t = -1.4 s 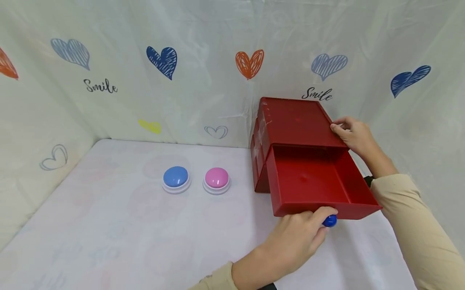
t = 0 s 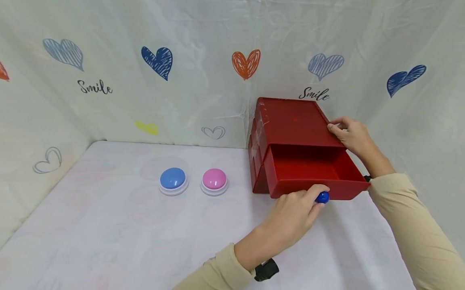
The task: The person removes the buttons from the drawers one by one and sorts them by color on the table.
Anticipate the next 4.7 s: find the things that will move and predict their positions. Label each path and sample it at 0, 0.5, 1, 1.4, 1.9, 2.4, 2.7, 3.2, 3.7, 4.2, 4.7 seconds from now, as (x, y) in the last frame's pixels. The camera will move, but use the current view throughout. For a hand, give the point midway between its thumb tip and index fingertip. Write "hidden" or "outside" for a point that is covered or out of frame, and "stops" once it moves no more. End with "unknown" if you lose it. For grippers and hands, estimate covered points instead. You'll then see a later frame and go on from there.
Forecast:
red drawer with blue knob: (315, 176) (313, 174) (309, 167) (308, 162) (306, 160) (305, 158) (304, 157) stops
left hand: (327, 203) (323, 196) (318, 185) (315, 175) (313, 171) (311, 166) (311, 164) (309, 162) stops

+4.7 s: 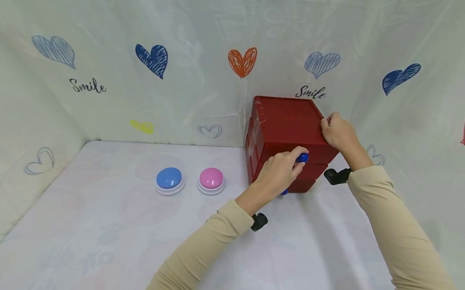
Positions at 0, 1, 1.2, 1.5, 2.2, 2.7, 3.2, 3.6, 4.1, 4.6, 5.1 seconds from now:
red drawer with blue knob: (302, 172) (302, 172) (302, 172) (296, 173) (294, 173) (293, 174) (293, 179) (294, 181) (296, 186) (298, 190) (299, 194)
left hand: (306, 160) (291, 177) (291, 180) (296, 178) (296, 178) (298, 184) (300, 193) (303, 200) (304, 207) (306, 217) (307, 225)

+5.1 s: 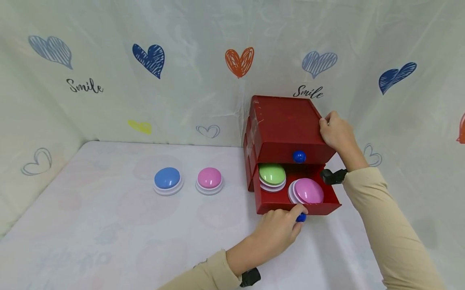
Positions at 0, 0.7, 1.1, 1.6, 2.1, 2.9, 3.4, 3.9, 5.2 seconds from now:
red drawer with blue knob: (296, 193) (297, 195) (298, 197) (300, 200) stops
green button with white base: (272, 176) (272, 176) (272, 176) (272, 176) (272, 176) (272, 176) (272, 176) (272, 176) (277, 191)
left hand: (305, 224) (306, 229) (308, 236) (310, 244) (309, 249) (314, 259) (299, 222) (288, 200) (281, 194)

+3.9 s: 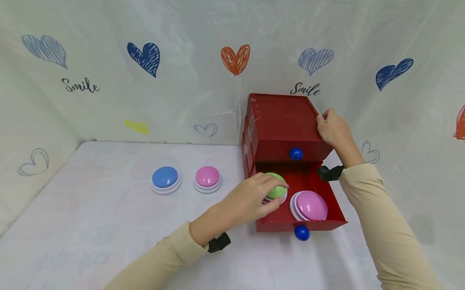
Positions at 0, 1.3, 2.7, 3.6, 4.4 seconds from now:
green button with white base: (273, 188) (273, 189) (281, 188) (259, 182) (174, 171)
left hand: (284, 198) (278, 192) (285, 193) (264, 187) (177, 174)

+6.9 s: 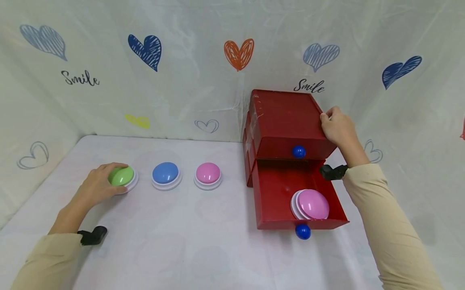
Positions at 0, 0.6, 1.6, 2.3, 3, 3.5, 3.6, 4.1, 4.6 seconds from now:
left hand: (121, 178) (120, 177) (119, 176) (126, 174) (185, 174) (237, 184) (246, 186) (283, 193) (304, 200)

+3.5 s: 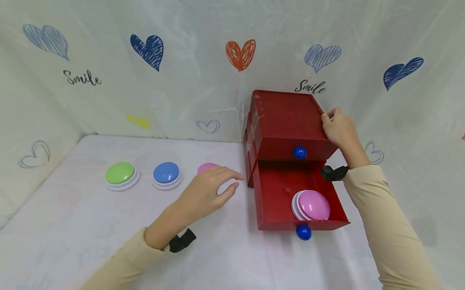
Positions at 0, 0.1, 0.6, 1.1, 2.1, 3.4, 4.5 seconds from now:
pink button with white base: (311, 205) (311, 205) (311, 205) (311, 205) (312, 206) (312, 207) (286, 190)
left hand: (238, 184) (248, 186) (284, 194) (305, 200) (315, 214) (315, 219) (288, 200)

